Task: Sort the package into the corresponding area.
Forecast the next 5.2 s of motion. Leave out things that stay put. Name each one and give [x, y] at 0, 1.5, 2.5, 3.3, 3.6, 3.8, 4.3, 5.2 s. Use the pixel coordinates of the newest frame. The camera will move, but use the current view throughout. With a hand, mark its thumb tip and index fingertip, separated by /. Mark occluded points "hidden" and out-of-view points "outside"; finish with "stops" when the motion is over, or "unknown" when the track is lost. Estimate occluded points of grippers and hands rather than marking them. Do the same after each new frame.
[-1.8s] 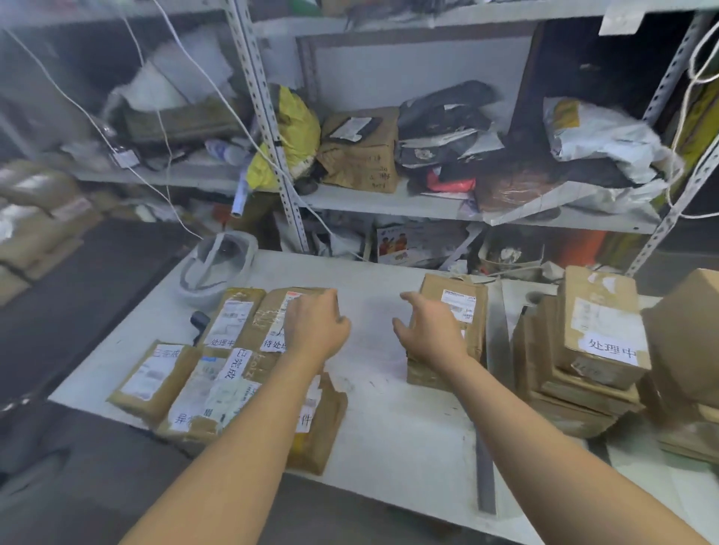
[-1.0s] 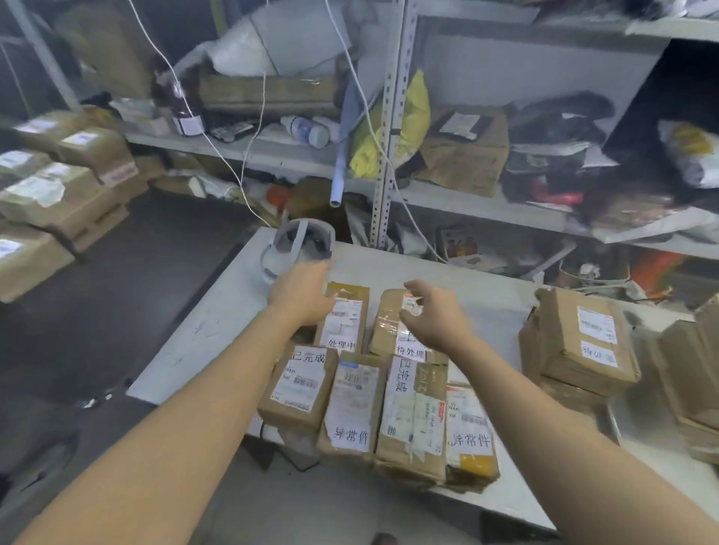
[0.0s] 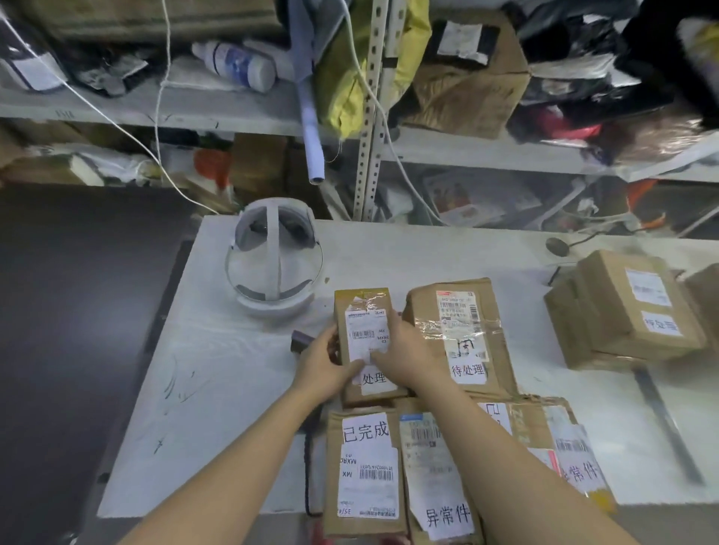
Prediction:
yellow-edged cardboard box labeled 处理中: [366, 343] [663, 303] outside outside outside outside outside outside
left hand: [363, 366]/[348, 325] [704, 349]/[696, 273] outside outside outside outside outside [659, 384]/[607, 338]
right hand: [374, 354]/[382, 318] outside outside outside outside outside outside [712, 377]/[685, 320]

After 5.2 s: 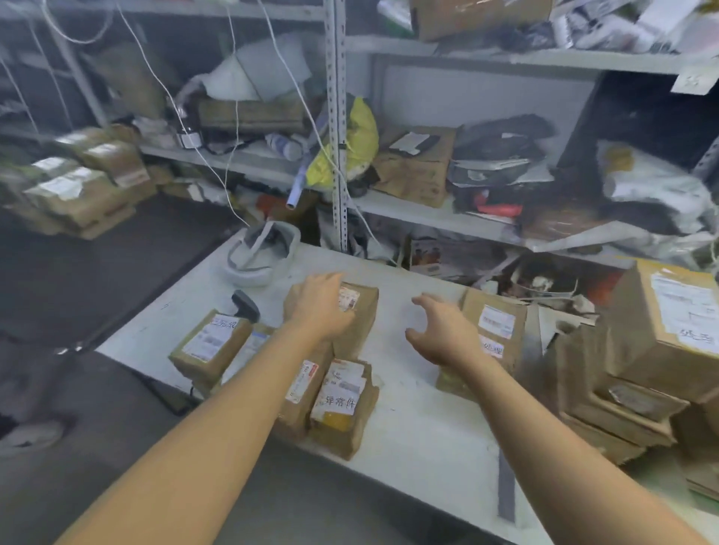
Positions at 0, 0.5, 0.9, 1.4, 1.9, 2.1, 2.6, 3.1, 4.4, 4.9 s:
wide taped cardboard box labeled 待处理: [353, 315] [335, 311] [335, 321] [337, 315] [367, 263] [394, 255] [489, 273] [510, 298] stops
left hand: [353, 306]/[340, 278] [306, 293]/[296, 270] [320, 306]/[315, 299] [315, 303]/[317, 290] [338, 245]/[338, 225] [363, 235]/[365, 215] [464, 253]/[464, 233] [492, 286]/[481, 261] [382, 274]/[378, 237] [294, 324]/[290, 283]
right hand: [408, 326]/[415, 293] [353, 310]/[367, 291] [348, 314]/[369, 298] [335, 316]/[345, 302] [363, 258]/[381, 250] [392, 253]/[418, 241] [509, 271]/[528, 261] [533, 294]/[546, 282] [467, 306]/[473, 273] [369, 364]/[393, 326]

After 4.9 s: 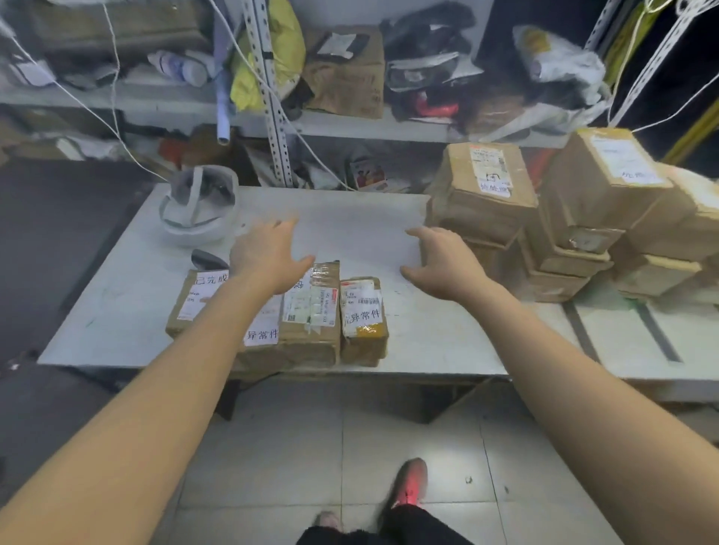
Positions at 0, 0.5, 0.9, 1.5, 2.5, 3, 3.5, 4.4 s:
taped cardboard box labeled 已完成: [310, 309] [313, 300] [312, 302] [311, 300] [434, 283] [666, 336] outside [703, 325]
small yellow-taped box labeled 异常件: [363, 317] [363, 306] [363, 309] [369, 305] [505, 311] [709, 364] outside outside
left hand: [315, 251]/[292, 212] [342, 328]/[294, 286] [347, 336]/[287, 307] [338, 335]/[286, 307] [477, 341]/[407, 287] outside/[664, 340] outside outside
right hand: [402, 267]/[410, 228] [343, 345]/[369, 298] [339, 339]/[366, 311] [354, 329]/[387, 307] [502, 334]/[549, 318] outside outside outside

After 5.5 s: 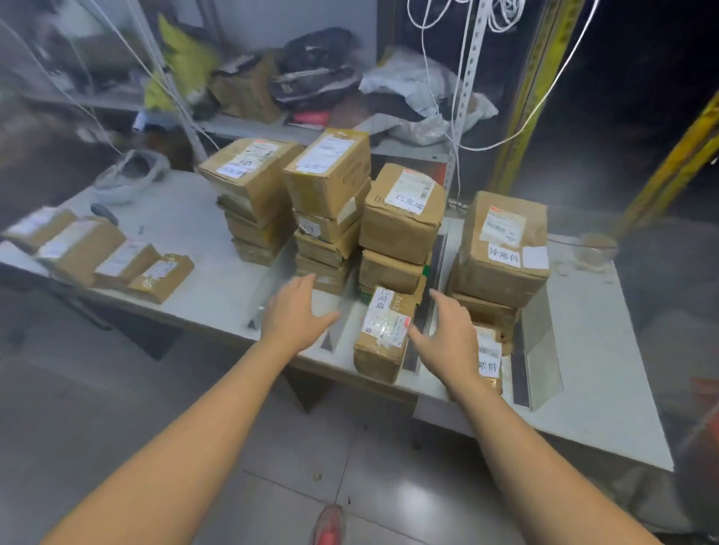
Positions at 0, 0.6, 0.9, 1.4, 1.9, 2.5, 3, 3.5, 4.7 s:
small cardboard box labeled 已完成: [37, 226] [37, 226] [37, 226] [37, 226] [38, 223] [36, 227] [21, 220] [23, 188] [289, 270]
long cardboard box labeled 异常件: [79, 247] [79, 247] [79, 247] [79, 247] [79, 247] [78, 241] [67, 240] [46, 199] [305, 310]
left hand: [340, 307]/[310, 268] [108, 269]/[94, 245] [20, 243]/[6, 219] outside [25, 229]/[7, 215] [0, 239]/[10, 227] outside outside [251, 311]/[250, 256]
right hand: [407, 323]/[428, 289] [212, 266]/[225, 234] [130, 247]/[144, 222] [80, 204]/[90, 181] [46, 213]/[67, 204] [15, 240]/[61, 234] [10, 248]/[56, 234] outside/[41, 199] [259, 333]/[312, 334]

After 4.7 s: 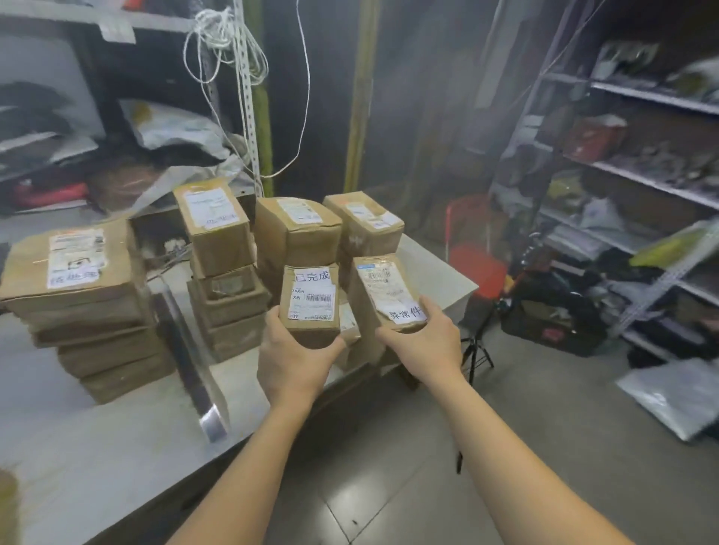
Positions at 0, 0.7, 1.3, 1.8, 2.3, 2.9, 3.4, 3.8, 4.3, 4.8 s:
small cardboard box labeled 已完成: [310, 301] [341, 291] [332, 299] [330, 299] [341, 303] stops
long cardboard box labeled 异常件: [386, 294] [415, 265] [403, 271] [402, 266] [408, 274] stops
left hand: [347, 331]/[285, 305] [386, 292]/[340, 287] [384, 299]/[342, 294] [381, 296]/[327, 289] [283, 312]/[237, 292] outside outside outside outside outside
right hand: [384, 327]/[409, 299] [430, 274]/[440, 256] [423, 282]/[429, 262] [412, 274]/[412, 251] [339, 295]/[324, 267] [101, 417]/[86, 366] outside outside outside outside

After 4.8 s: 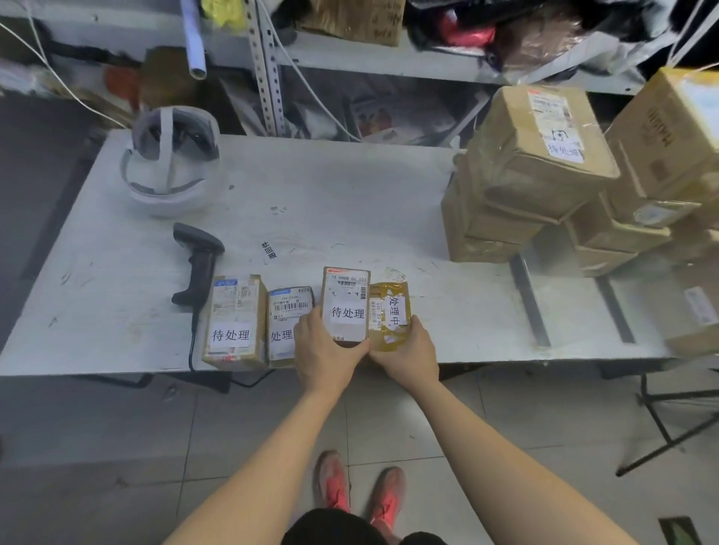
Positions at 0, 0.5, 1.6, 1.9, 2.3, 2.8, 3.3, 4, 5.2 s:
small red-marked box labeled 待处理: [345, 306] [378, 285] [534, 290] [507, 291] stops
small yellow-taped box labeled 处理中: [389, 315] [428, 289] [645, 296] [599, 307] stops
small blue-marked box labeled 待处理: [235, 320] [235, 320] [235, 320] [235, 320] [235, 320] [235, 320] [235, 320] [235, 320] [231, 294]
left hand: [370, 337]/[323, 309] [407, 321]/[359, 286] [595, 323]/[543, 295] [566, 320]/[520, 296] [562, 318]/[519, 296] [526, 345]/[506, 298] [386, 441]/[348, 388] [195, 390]/[147, 340] [227, 326]/[200, 301]
right hand: [365, 340]/[391, 323] [409, 323]/[439, 299] [667, 336]/[681, 309] [615, 332]/[626, 311] [604, 331]/[624, 310] [621, 335]/[612, 294] [508, 377]/[493, 325] [321, 355]/[322, 305] [261, 345]/[305, 322]

